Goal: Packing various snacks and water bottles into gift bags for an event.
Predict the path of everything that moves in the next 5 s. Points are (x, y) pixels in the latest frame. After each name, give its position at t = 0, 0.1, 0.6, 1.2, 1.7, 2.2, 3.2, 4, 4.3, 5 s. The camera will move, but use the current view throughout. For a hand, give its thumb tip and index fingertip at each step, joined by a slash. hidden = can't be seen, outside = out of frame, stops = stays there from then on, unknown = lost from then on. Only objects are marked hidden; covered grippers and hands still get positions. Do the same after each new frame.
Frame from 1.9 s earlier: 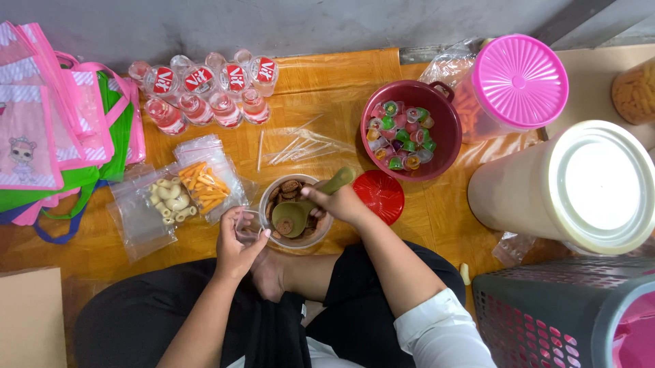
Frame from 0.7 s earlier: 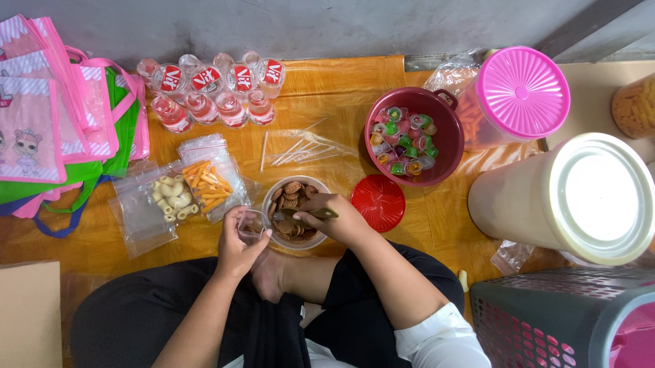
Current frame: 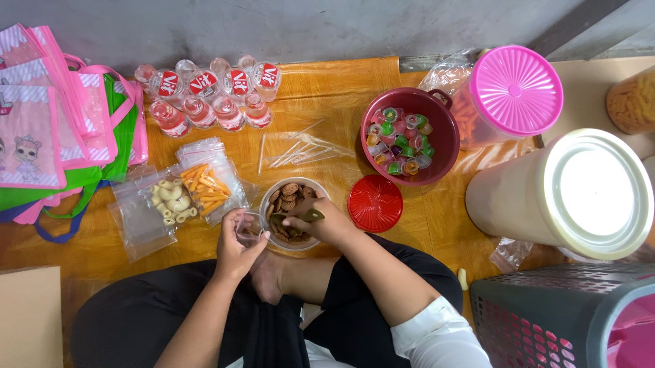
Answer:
olive green plastic ladle: (293, 218) (298, 212) (308, 211) (375, 172) (390, 204) (360, 212) (337, 212) (281, 232) (280, 236) (322, 213)
red round lid: (375, 202) (375, 202) (375, 202) (375, 202) (362, 210) (322, 187) (290, 217) (294, 217) (295, 218) (335, 201)
round cookie container: (295, 213) (295, 213) (295, 213) (295, 213) (295, 213) (295, 213) (295, 213) (295, 214) (295, 215) (330, 203)
small zip bag for brown cookies: (250, 228) (249, 227) (255, 229) (219, 232) (210, 241) (183, 249) (182, 244) (169, 237) (170, 238) (181, 234)
left hand: (269, 235)/(245, 210) (266, 234)/(243, 210) (275, 240)/(250, 210) (199, 216)/(210, 204) (172, 220)/(206, 205) (202, 256)/(189, 222) (200, 246)/(184, 216) (195, 242)/(175, 223) (196, 243)/(176, 223) (203, 244)/(192, 224)
right hand: (283, 216)/(283, 213) (290, 208)/(292, 206) (302, 206)/(304, 206) (360, 189)/(370, 183) (371, 210)/(378, 194) (339, 218)/(328, 191) (291, 234)/(300, 187) (254, 243)/(253, 233) (250, 252)/(242, 235) (281, 223)/(294, 188)

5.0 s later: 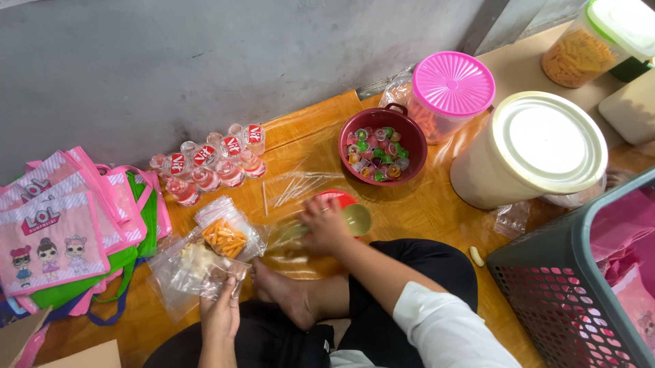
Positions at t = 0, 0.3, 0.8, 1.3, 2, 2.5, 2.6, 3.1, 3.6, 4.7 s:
olive green plastic ladle: (327, 227) (397, 200) (441, 192) stops
red round lid: (334, 212) (399, 209) (443, 199) stops
round cookie container: (332, 218) (393, 215) (431, 207) stops
small zip bag for brown cookies: (213, 276) (224, 272) (246, 262) (277, 259) (288, 252) (294, 256) (294, 252) (284, 248) (288, 247) (279, 250)
left hand: (234, 280)/(221, 266) (244, 281)/(236, 269) (271, 287)/(264, 266) (294, 287)/(285, 263) (285, 270)/(279, 256) (284, 264)/(284, 259) (286, 266)/(281, 254) (288, 270)/(283, 264) (281, 267)/(279, 260) (281, 268)/(277, 253)
right hand: (294, 243)/(297, 213) (362, 214)/(369, 186) (392, 199)/(412, 167) (297, 276)/(288, 257) (291, 261)/(295, 253) (295, 278)/(291, 260) (292, 273)/(289, 258) (284, 269)/(284, 262) (286, 272)/(287, 254) (287, 272)/(282, 261)

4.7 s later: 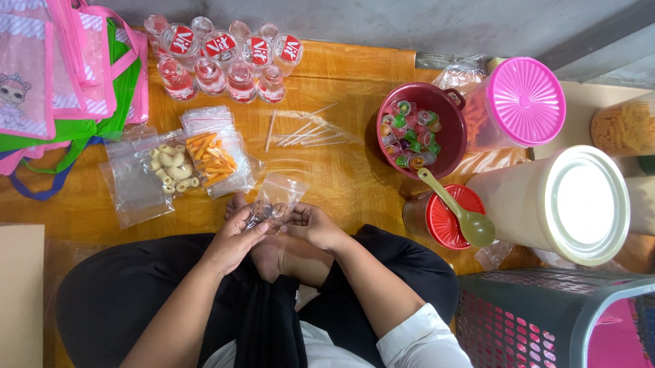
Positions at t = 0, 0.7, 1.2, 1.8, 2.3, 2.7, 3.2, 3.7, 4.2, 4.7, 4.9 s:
small zip bag for brown cookies: (275, 202) (276, 202) (276, 205) (276, 205) (272, 207) (275, 214) (276, 219) (271, 226) stops
left hand: (270, 222)/(270, 204) (271, 229)/(274, 206) (270, 228)/(272, 207) (273, 229)/(269, 206) (276, 229)/(275, 215) (278, 231)/(276, 215) (280, 225)/(282, 215) (264, 212)/(267, 208) (269, 219)/(270, 218) stops
right hand: (276, 230)/(275, 216) (274, 228)/(275, 208) (280, 215)/(283, 207) (279, 226)/(288, 202) (279, 222)/(284, 202) (284, 210)/(285, 207) (291, 206)/(292, 205) (288, 212)/(291, 211) (276, 224)/(277, 220) (276, 220)/(281, 218) (281, 218)/(292, 213)

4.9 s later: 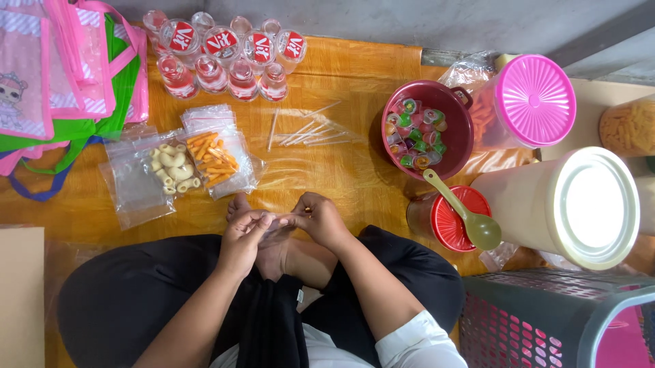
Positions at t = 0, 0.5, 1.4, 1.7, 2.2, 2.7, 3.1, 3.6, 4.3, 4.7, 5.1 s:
small zip bag for brown cookies: (274, 231) (270, 218) (295, 170) (295, 170) (295, 187) stops
bag of orange snack sticks: (212, 158) (212, 158) (211, 151) (193, 153) (339, 167) stops
bag of white ring snacks: (174, 169) (174, 169) (176, 153) (157, 160) (302, 153) (301, 160) stops
maroon bowl of jelly cups: (428, 130) (428, 130) (428, 130) (428, 130) (428, 130) (424, 132) (402, 156) stops
small zip bag for jelly cups: hidden hidden hidden hidden (234, 146) (215, 149) (257, 199) (294, 238) (271, 248) (276, 261) (277, 249)
left hand: (269, 217)/(273, 216) (252, 208)/(258, 208) (232, 152)/(193, 150) (216, 152)/(177, 155) (314, 161)/(296, 144) (212, 168)/(192, 155) (239, 190)/(256, 186) (254, 220)/(253, 227) (273, 230)/(264, 229) (274, 237)/(271, 217) (284, 249)/(290, 224)
right hand: (284, 220)/(296, 215) (281, 237)/(283, 209) (304, 209)/(307, 195) (313, 199)/(314, 185) (360, 164)/(366, 153) (374, 170)/(387, 155) (343, 174)/(344, 161) (305, 223)/(306, 219) (291, 237)/(286, 232) (307, 236)/(288, 239) (291, 229)/(282, 228)

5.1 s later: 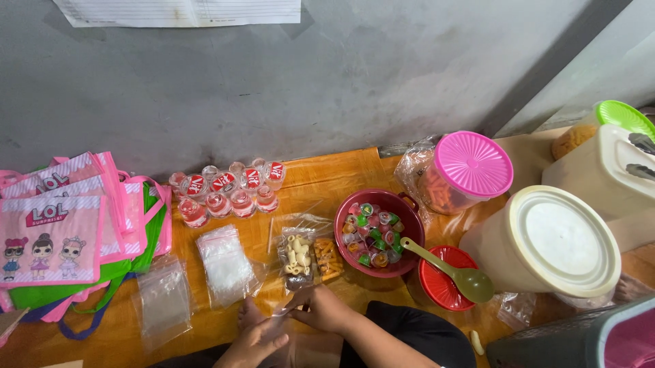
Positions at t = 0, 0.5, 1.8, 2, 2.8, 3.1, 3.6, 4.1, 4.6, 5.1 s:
small zip bag for jelly cups: (276, 334) (276, 336) (278, 337) (276, 335) (296, 323) (296, 328) (296, 321) stops
green jelly cup: hidden hidden hidden hidden (350, 250) (306, 310) (293, 327) stops
left hand: (288, 337)/(292, 313) (278, 326)/(285, 312) (282, 344)/(286, 313) (281, 334)/(281, 308) (306, 338)/(294, 299) (309, 338)/(297, 304) (304, 332)/(297, 305) stops
right hand: (288, 314)/(280, 314) (288, 327)/(283, 322) (355, 234)/(354, 234) (360, 248)/(362, 249) (345, 264)/(341, 249) (316, 323)/(291, 309) (337, 253)/(330, 247) (346, 247)/(350, 257) (346, 244)/(348, 235) (335, 244)/(335, 243)

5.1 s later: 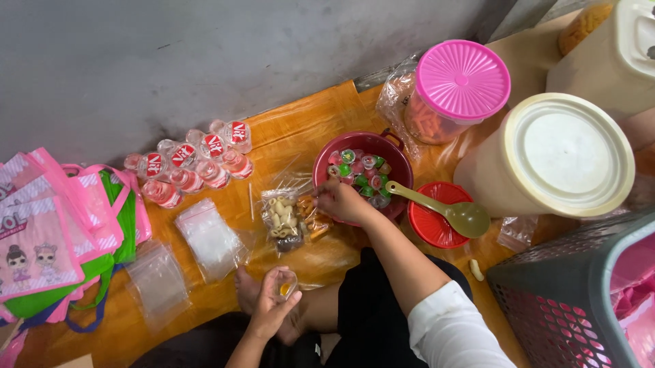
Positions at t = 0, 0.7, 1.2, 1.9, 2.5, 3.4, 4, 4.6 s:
maroon bowl of jelly cups: (362, 178) (362, 178) (362, 182) (376, 147) stops
small zip bag for jelly cups: (285, 287) (283, 296) (278, 291) (281, 298) (278, 301) (278, 299) (282, 302) (280, 289)
green jelly cup: (285, 290) hidden hidden (289, 312) (287, 310) (289, 307) (289, 309) (292, 296)
pink jelly cup: (321, 199) (279, 288) (273, 286) (278, 298) (275, 306) (275, 299) (276, 303) (276, 291)
left hand: (298, 294)/(286, 270) (300, 293)/(284, 270) (284, 293)/(271, 271) (268, 282)/(280, 289) (270, 284)/(269, 276) (269, 283)/(270, 283) (271, 283)/(272, 280) (266, 278)/(265, 278)
right hand: (312, 203)/(313, 202) (265, 282)/(265, 272) (321, 231)/(324, 225) (284, 292)/(279, 280) (292, 281)/(293, 272) (284, 282)/(285, 274) (280, 286)/(282, 279) (287, 275)/(295, 268)

